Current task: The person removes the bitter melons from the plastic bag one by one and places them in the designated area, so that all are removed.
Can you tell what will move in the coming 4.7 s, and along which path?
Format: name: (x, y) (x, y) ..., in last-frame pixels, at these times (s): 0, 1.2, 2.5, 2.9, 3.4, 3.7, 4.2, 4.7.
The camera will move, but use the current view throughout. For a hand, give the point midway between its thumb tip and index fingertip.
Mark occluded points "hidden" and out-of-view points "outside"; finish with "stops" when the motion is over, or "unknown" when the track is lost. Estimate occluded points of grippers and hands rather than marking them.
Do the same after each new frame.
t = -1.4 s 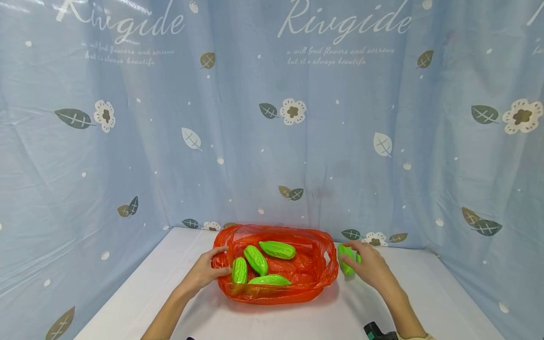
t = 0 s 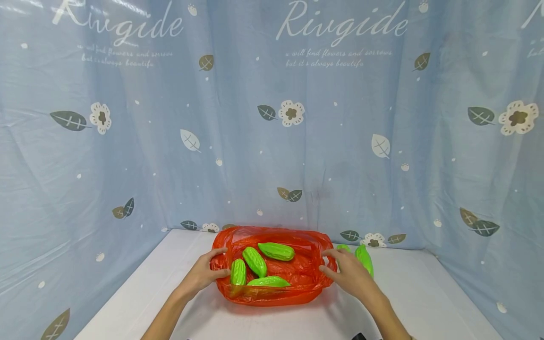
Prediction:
right hand: (320, 265) (308, 273) (291, 275) (283, 276) (276, 279) (274, 279) (267, 278) (261, 284)

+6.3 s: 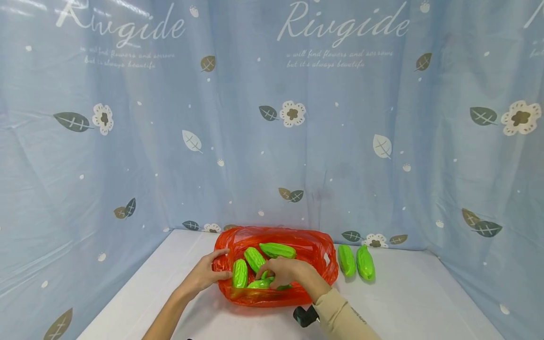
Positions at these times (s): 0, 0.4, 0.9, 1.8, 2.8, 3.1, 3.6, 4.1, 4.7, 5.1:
green bitter melon: (267, 284) (267, 283) (267, 283) (269, 279) (277, 272) (282, 270) (293, 268) (302, 265) (316, 259) (325, 254)
left hand: (227, 265) (227, 264) (226, 264) (226, 264) (226, 265) (226, 265) (226, 264) (223, 257) (220, 254) (219, 256)
right hand: (261, 290) (260, 290) (262, 289) (264, 284) (272, 273) (276, 271) (288, 267) (298, 264) (313, 260) (324, 254)

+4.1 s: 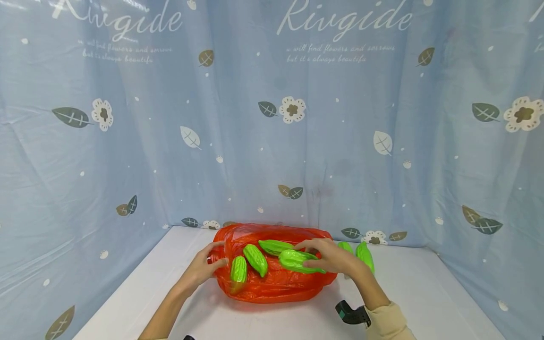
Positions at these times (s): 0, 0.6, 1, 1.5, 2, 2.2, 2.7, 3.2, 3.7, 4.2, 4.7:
green bitter melon: (301, 262) (315, 256) (324, 251) (333, 248) (350, 244) (357, 244) (370, 245) (378, 250) (383, 253) (381, 259) (377, 261)
right hand: (297, 261) (312, 257) (323, 251) (333, 247) (350, 243) (357, 242) (372, 242) (382, 244) (388, 248) (388, 255) (383, 257)

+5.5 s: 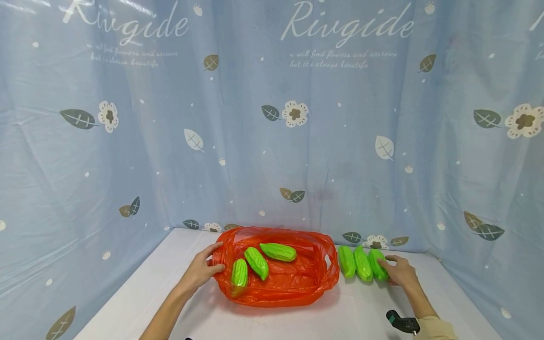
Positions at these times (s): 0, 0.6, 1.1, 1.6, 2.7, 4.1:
right hand: (386, 262) (386, 262) (387, 262) (386, 253) (351, 246) (324, 251)

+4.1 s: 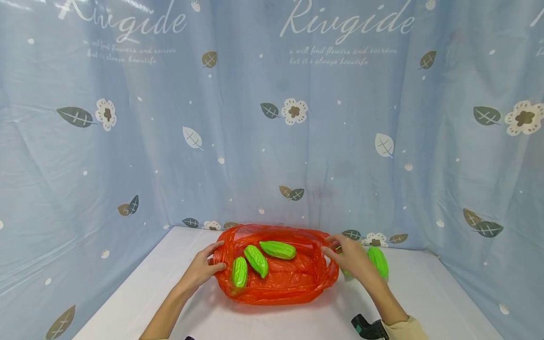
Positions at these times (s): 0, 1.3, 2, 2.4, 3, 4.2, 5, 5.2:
right hand: (323, 249) (285, 263) (274, 262) (268, 262) (259, 261) (251, 261) stops

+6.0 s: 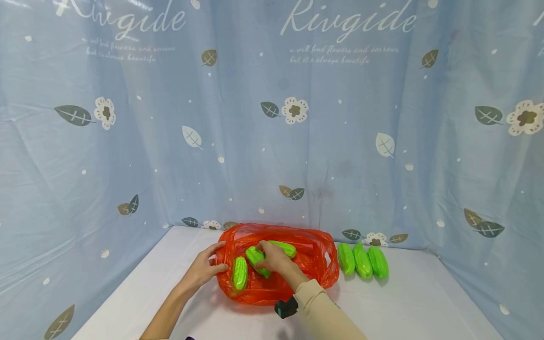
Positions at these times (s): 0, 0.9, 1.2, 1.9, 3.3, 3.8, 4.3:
green bitter melon: (258, 262) (264, 261) (269, 261) (278, 263) (322, 265) (338, 266) (351, 268)
right hand: (253, 261) (257, 261) (262, 261) (271, 262) (318, 263) (335, 264) (347, 267)

